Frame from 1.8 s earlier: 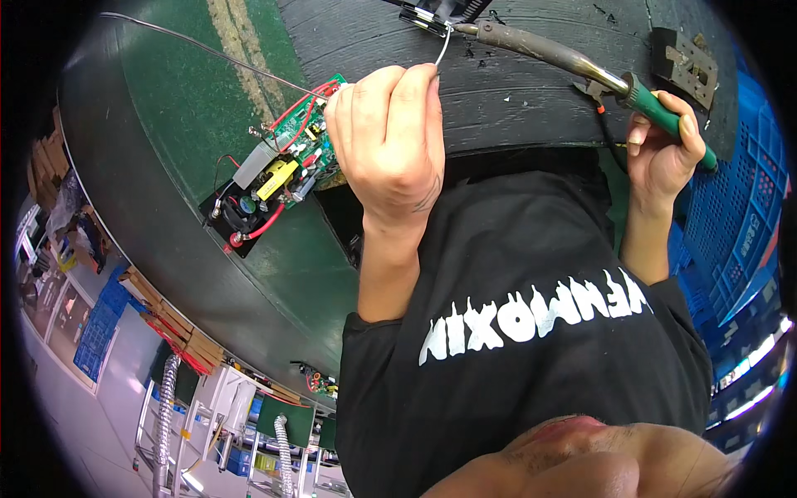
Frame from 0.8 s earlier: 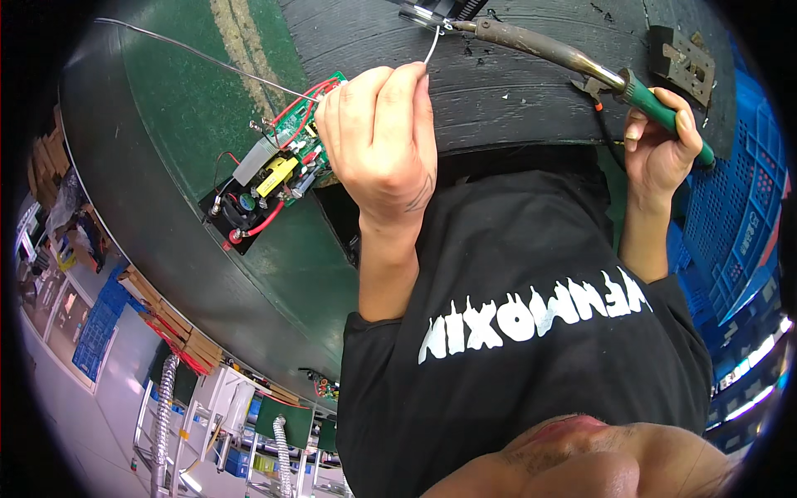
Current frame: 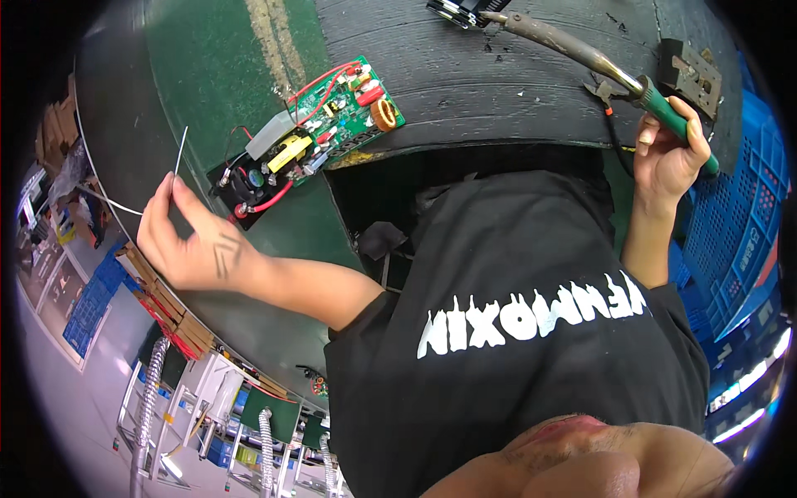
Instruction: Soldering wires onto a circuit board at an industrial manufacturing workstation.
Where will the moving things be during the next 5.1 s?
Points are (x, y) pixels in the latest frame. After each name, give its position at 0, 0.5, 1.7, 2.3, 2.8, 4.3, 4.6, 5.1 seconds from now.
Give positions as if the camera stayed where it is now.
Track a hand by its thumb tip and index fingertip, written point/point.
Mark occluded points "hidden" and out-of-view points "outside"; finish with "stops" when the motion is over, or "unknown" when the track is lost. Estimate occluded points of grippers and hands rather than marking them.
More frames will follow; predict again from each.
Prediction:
green-handled soldering iron: (603, 65) (598, 63) (599, 65) (609, 67) (617, 72) (624, 78) (630, 86) (615, 89)
silver solder wire: (131, 210) (144, 137) (149, 130) (217, 15) stops
red lead wire: (319, 78) (319, 78) (319, 78) (319, 78) (319, 78) (335, 79) (328, 81) (343, 74)
red lead wire: (326, 96) (326, 96) (326, 96) (326, 96) (326, 96) (322, 52) (316, 54) (324, 53)
left hand: (177, 179)/(166, 179) (211, 162)/(197, 120) (220, 148)/(207, 110) (306, 112)/(286, 96) (281, 170)/(261, 159) (339, 89)/(317, 59) (322, 87)/(300, 56) (353, 103)/(343, 70)
right hand: (695, 128)/(665, 93) (686, 112)/(655, 80) (690, 119)/(661, 88) (697, 135)/(673, 100) (700, 136)/(676, 101) (698, 135)/(678, 107) (700, 143)/(681, 116) (692, 147)/(672, 117)

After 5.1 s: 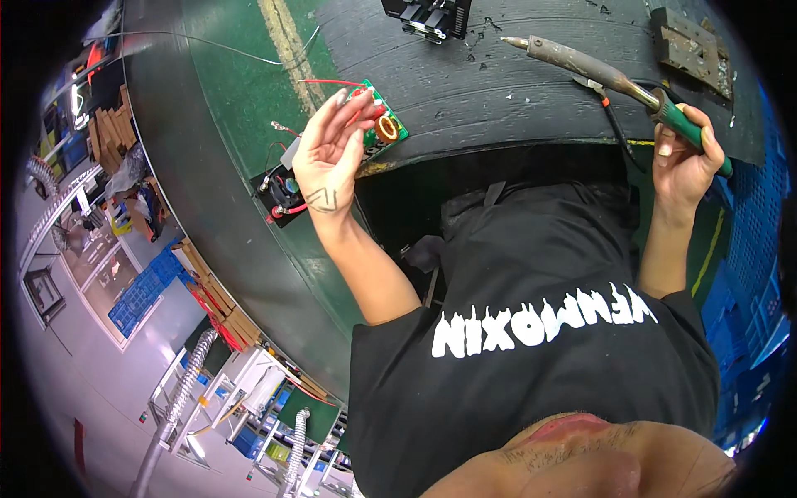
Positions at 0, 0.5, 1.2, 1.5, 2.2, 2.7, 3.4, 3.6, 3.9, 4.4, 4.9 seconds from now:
green-handled soldering iron: (620, 82) (602, 93) (587, 75) (589, 83) (585, 78) (585, 76) (585, 82) (581, 84) (577, 84) (584, 92) (582, 96)
green circuit board with fan: (329, 152) (337, 157) (352, 138) (349, 136) (351, 139) stops
red lead wire: (352, 98) (346, 94) (424, 54) (431, 64) (442, 61) (442, 60) (442, 60) (443, 59) (440, 57) (445, 65) (441, 74)
red lead wire: (334, 82) (317, 86) (396, 47) stops
left hand: (364, 123)/(351, 95) (349, 87)/(315, 85) (421, 66)/(411, 59) (428, 71)/(422, 62) (436, 67)/(430, 58) (437, 66)/(431, 58) (438, 67)/(432, 58) (440, 66)/(434, 57) (437, 64)/(431, 57) (440, 74)/(434, 67) (440, 78)/(434, 73)
right hand: (710, 135)/(683, 103) (701, 145)/(675, 113) (692, 124)/(661, 92) (697, 128)/(663, 95) (686, 132)/(654, 94) (684, 135)/(653, 95) (679, 154)/(654, 116) (672, 160)/(649, 120) (662, 167)/(642, 126) (664, 167)/(645, 134) (665, 173)/(644, 137)

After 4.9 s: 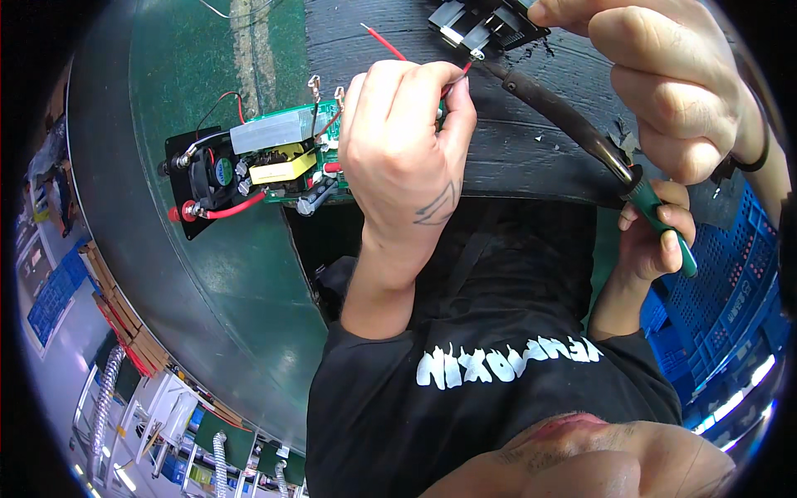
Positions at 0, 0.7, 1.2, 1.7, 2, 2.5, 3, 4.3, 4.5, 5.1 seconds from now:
red lead wire: (460, 77) (460, 80) (466, 59) stops
left hand: (452, 82)/(450, 73) (456, 81)/(451, 73) (459, 62)/(456, 52) (463, 60)/(459, 48) (459, 54)/(457, 44) (457, 57)/(456, 45) (460, 56)/(457, 45) (459, 58)/(459, 46) stops
right hand: (672, 245)/(659, 206) (671, 240)/(657, 204) (678, 242)/(666, 201) (679, 237)/(668, 193) (676, 239)/(664, 198) (663, 257)/(654, 225) (662, 273)/(656, 231) (664, 260)/(655, 228) stops

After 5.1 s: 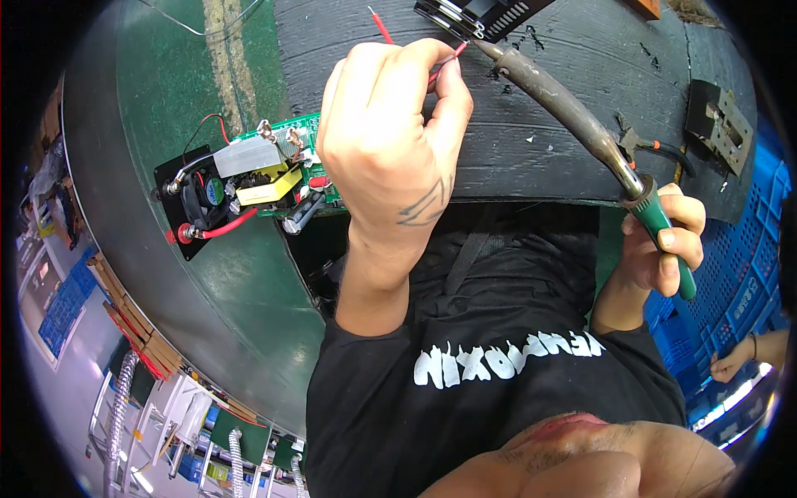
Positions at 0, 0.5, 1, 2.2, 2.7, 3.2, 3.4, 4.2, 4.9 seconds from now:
green-handled soldering iron: (603, 144) (599, 144) (594, 145) (603, 150) (602, 149) (606, 149) (605, 149) (619, 149) (622, 149)
red lead wire: (448, 61) (447, 64) (442, 67) (445, 65) (440, 66) (439, 67) (437, 68) (413, 90) (413, 90)
left hand: (437, 64)/(437, 49) (440, 63)/(438, 51) (439, 64)/(436, 53) (442, 61)/(439, 48) (437, 65)/(435, 49) (435, 66)/(434, 51) (434, 67)/(432, 52) (446, 64)/(417, 34) (410, 51)/(387, 39)
right hand: (669, 269)/(661, 232) (665, 268)/(656, 232) (662, 266)/(653, 232) (673, 271)/(662, 231) (670, 267)/(662, 234) (673, 265)/(665, 232) (674, 264)/(666, 231) (684, 271)/(678, 235) (686, 267)/(679, 234)

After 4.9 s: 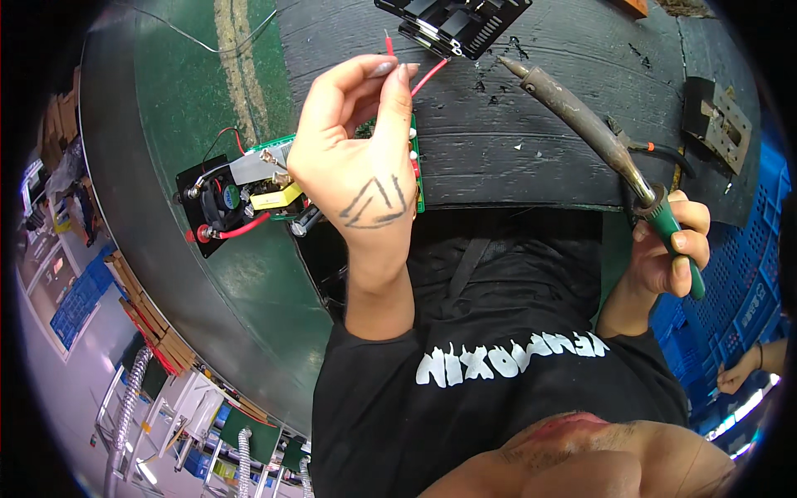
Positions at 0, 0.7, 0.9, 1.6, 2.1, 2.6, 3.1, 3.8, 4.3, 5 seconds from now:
green-handled soldering iron: (614, 152) (619, 146) (605, 138) (602, 127) (603, 126) (611, 130) (613, 131) (609, 128) (619, 127) (613, 130)
red lead wire: (391, 55) (431, 70) (428, 65) (434, 63) (437, 62) (440, 61) (438, 58) (441, 60) (449, 61) (452, 61)
left hand: (402, 70)/(381, 60) (425, 74)/(419, 59) stops
right hand: (682, 270)/(674, 235) (688, 269)/(679, 231) (693, 250)/(681, 206) (695, 240)/(682, 195) (693, 235)/(680, 196) (701, 242)/(689, 201) (714, 238)/(692, 191) (708, 233)/(687, 189) (713, 237)/(696, 194) (711, 238)/(690, 194)

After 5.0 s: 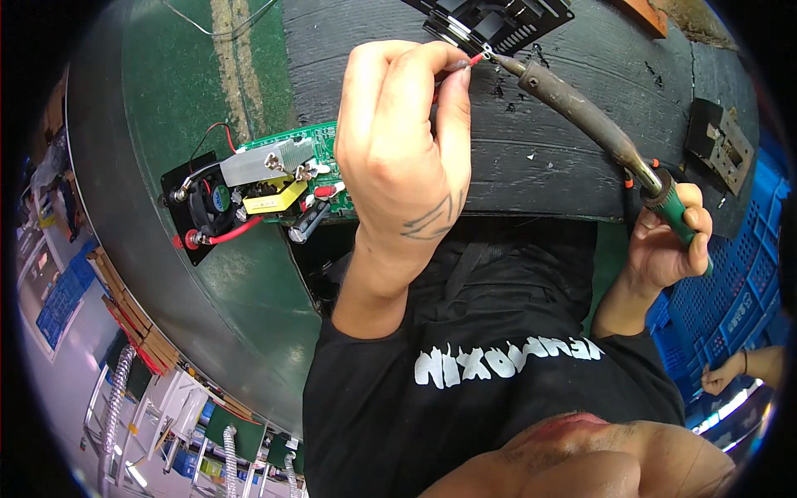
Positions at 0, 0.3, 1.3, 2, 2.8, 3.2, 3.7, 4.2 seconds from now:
right hand: (706, 253)/(689, 210) (706, 252)/(693, 212) (709, 248)/(694, 209) (701, 253)/(688, 212) (702, 264)/(691, 226) (703, 259)/(690, 222) (704, 258)/(689, 218) (702, 253)/(685, 215)

